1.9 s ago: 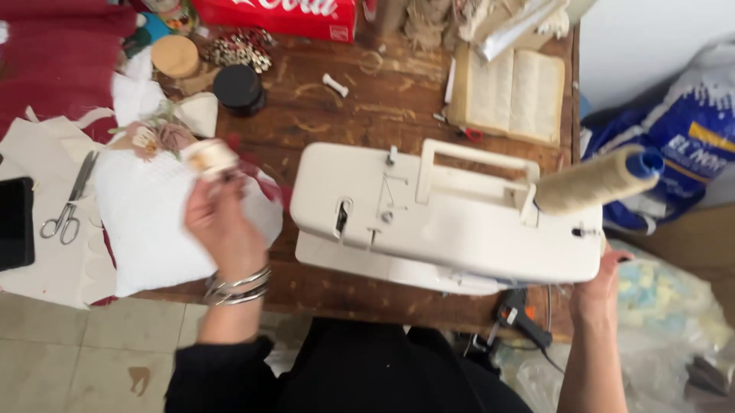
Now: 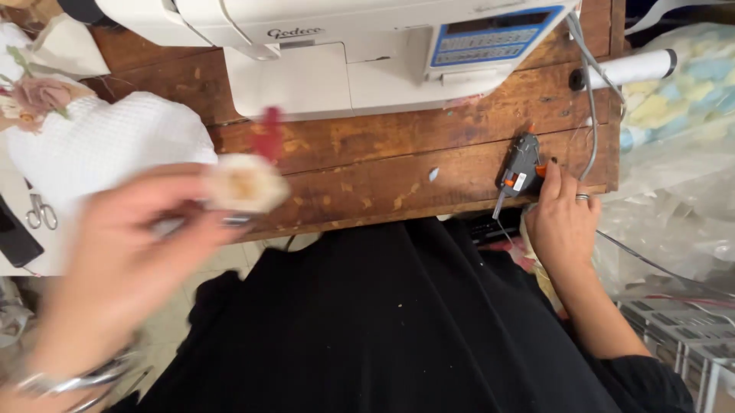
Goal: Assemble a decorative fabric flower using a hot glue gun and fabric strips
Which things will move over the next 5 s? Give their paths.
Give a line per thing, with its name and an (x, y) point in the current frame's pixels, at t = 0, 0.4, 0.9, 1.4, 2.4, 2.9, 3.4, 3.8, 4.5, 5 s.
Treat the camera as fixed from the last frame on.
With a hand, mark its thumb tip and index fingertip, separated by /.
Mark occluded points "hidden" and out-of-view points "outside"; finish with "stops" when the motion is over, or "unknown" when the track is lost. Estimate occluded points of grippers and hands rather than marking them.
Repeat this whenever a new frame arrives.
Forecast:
cream fabric flower: (245, 186) (512, 154) (470, 196) (515, 179) (481, 159) (372, 184) (350, 149) stops
red scalloped fabric strip: (269, 134) (534, 141) (483, 155) (582, 152) (549, 170) (467, 159) (455, 160) (457, 158) (447, 161) (465, 161)
hot glue gun: (523, 168) (611, 234) (609, 232) (686, 258) (642, 247) (512, 220) (463, 218) (471, 213) (460, 213) (452, 222)
left hand: (229, 223)/(227, 177) (497, 210)/(507, 168) (460, 215)/(464, 192) (501, 202)/(509, 183) (480, 189)/(486, 176) (369, 200)/(362, 189) (347, 169)/(336, 151) (422, 221)/(414, 193) (395, 212)/(396, 202) (411, 194)/(406, 191)
right hand: (542, 212)/(554, 162) (587, 263)/(613, 219) (575, 232)/(573, 231) (631, 242)/(644, 237) (607, 244)/(603, 236) (498, 233)/(509, 217) (459, 229)/(473, 217) (465, 226)/(479, 212) (460, 228)/(472, 213) (454, 237)/(461, 220)

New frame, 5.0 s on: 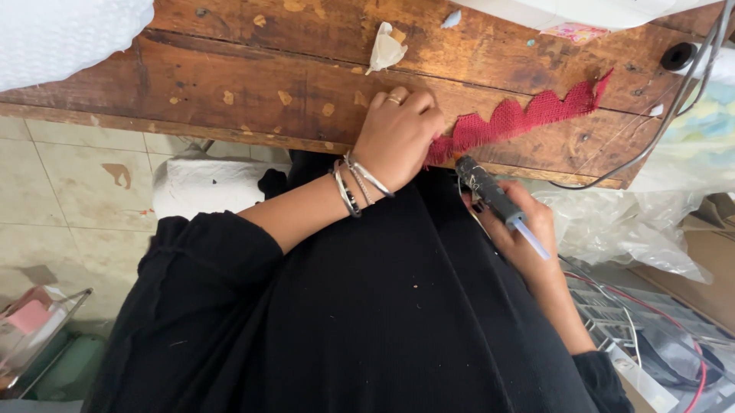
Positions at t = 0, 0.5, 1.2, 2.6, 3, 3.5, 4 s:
hot glue gun: (488, 192) (485, 196) (487, 190) (519, 179) (516, 170) (540, 162) (525, 161)
left hand: (436, 138)/(433, 133) (445, 145)/(455, 133) (441, 146)/(452, 132) (431, 148)/(443, 133) (432, 149)/(443, 137) (425, 150)/(435, 139) (409, 142)/(428, 139)
right hand: (473, 205)/(486, 188) (470, 206)/(485, 192) (474, 202)/(493, 191) (500, 192)/(518, 187) (501, 184)/(517, 185) (519, 175)/(528, 180) (514, 175)/(529, 172)

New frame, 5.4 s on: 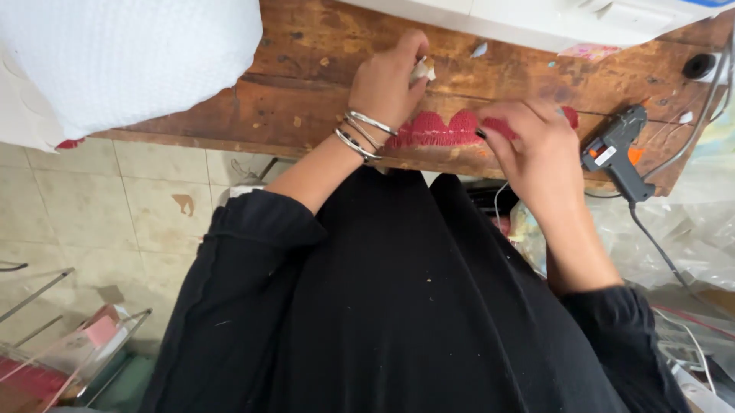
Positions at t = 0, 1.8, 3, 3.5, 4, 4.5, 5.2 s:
cream fabric flower: (424, 71) hidden (403, 129) (407, 127) (407, 128) (414, 124) (415, 107)
red scalloped fabric strip: (471, 127) (473, 133) (443, 141) (442, 141) (438, 135) (455, 130) (454, 138)
left hand: (426, 76)/(421, 57) (377, 143)/(376, 134) (388, 143)/(389, 136) (396, 142)/(387, 123) (404, 143)/(386, 124) (402, 141)/(370, 130) (399, 123)/(366, 128)
right hand: (482, 127)/(479, 118) (670, 207)/(694, 147) (400, 133)/(396, 119) (403, 128)/(397, 116) (405, 127)/(399, 118) (444, 109)/(420, 89) (433, 113)/(428, 113)

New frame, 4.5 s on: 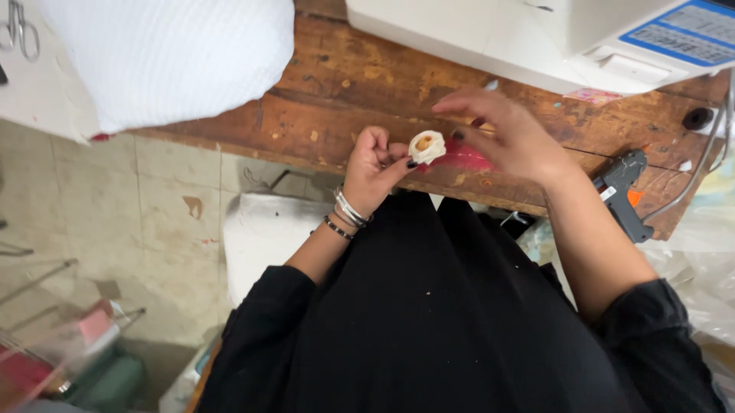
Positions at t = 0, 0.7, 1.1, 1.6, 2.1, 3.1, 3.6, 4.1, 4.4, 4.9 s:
cream fabric flower: (427, 146) (431, 130) (425, 132) (443, 141) (466, 153) (468, 156) (479, 169) (490, 178) (507, 183) (498, 188)
red scalloped fabric strip: (465, 155) (463, 162) (459, 161) (476, 154) (497, 163) (488, 173) (501, 174) (516, 178) (536, 185) (529, 193)
left hand: (414, 161)/(385, 147) (413, 143)/(382, 145) (415, 141)/(383, 151) (428, 146)/(402, 154) (439, 156)/(443, 134) (448, 162)/(449, 148) (459, 164)/(456, 155) (471, 167)/(467, 173) (466, 173)/(472, 143) (473, 190)/(478, 172)
right hand: (456, 134)/(435, 114) (446, 137)/(441, 136) (448, 130)/(439, 129) (435, 153)/(450, 133) (451, 167)/(459, 142) (490, 157)/(484, 155) (516, 173)/(497, 153) (485, 190)/(502, 160) (495, 200)/(510, 164) (504, 205)/(513, 167)

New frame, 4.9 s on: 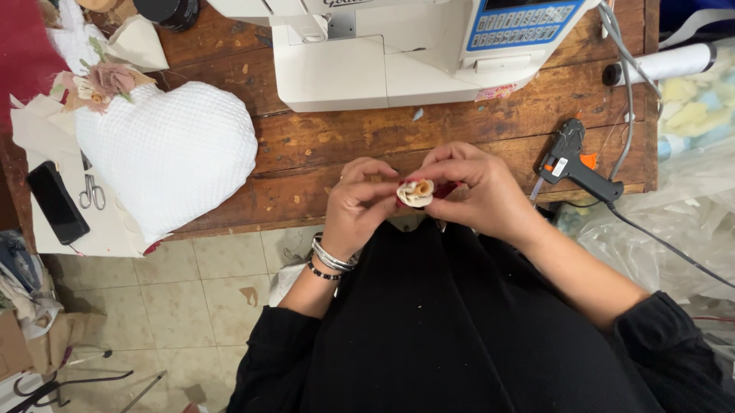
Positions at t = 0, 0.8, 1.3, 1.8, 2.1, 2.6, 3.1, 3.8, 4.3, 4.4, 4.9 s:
cream fabric flower: (416, 193) (410, 187) (410, 189) (425, 180) (425, 182) (418, 168) (403, 155) (402, 161) (433, 172) (434, 176) (441, 181)
red scalloped fabric strip: (442, 188) (431, 188) (432, 182) (453, 179) (453, 183) (447, 174) (424, 160) (457, 163) (473, 171) (483, 167) (485, 167)
hot glue gun: (567, 158) (567, 158) (567, 158) (567, 158) (567, 158) (567, 158) (567, 158) (571, 160) (524, 211) (505, 213) (500, 201)
left hand: (403, 200)/(403, 185) (399, 192)/(395, 180) (402, 189)/(395, 185) (411, 192)/(404, 181) (409, 195)/(412, 174) (414, 187)/(410, 177) (404, 184)/(405, 181) (408, 184)/(407, 181) (433, 194)/(430, 192) (435, 197)/(431, 194) (440, 201)/(434, 198)
right hand: (419, 204)/(411, 173) (424, 176)/(421, 179) (432, 179)/(410, 170) (415, 198)/(416, 170) (420, 199)/(415, 168) (425, 202)/(426, 131) (622, 155)/(615, 165) (581, 200)/(591, 162) (521, 246)/(520, 238) (503, 237)/(502, 230) (499, 218)/(507, 232)

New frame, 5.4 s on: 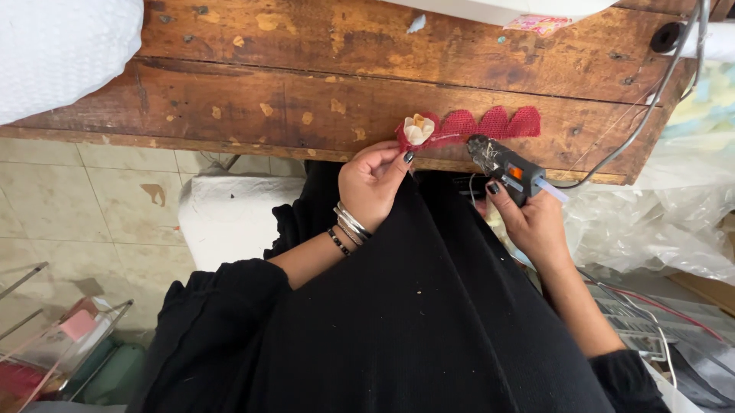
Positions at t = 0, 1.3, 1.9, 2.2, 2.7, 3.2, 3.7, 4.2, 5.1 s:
cream fabric flower: (418, 128) (386, 133) (422, 176) (438, 170) (456, 132) (474, 130) (474, 137) (476, 136) (487, 174)
red scalloped fabric strip: (477, 124) (438, 133) (454, 172) (468, 167) (477, 155) (479, 160) (495, 147) (488, 157) (483, 197)
hot glue gun: (505, 168) (556, 133) (572, 132) stops
left hand: (408, 156)/(403, 148) (361, 151)/(364, 144) (392, 173)/(398, 161) (402, 165)/(413, 155) (423, 143)/(430, 130) (448, 147)/(449, 139) (446, 154)/(446, 143) (449, 147)/(444, 134) (470, 195)/(479, 168)
right hand: (495, 182)/(498, 195) (557, 165)/(584, 127) (462, 193)/(450, 172) (471, 179)/(465, 169) (483, 158)/(484, 149) (498, 162)/(497, 146) (494, 156)/(493, 146) (484, 187)/(502, 141) (488, 202)/(513, 176)

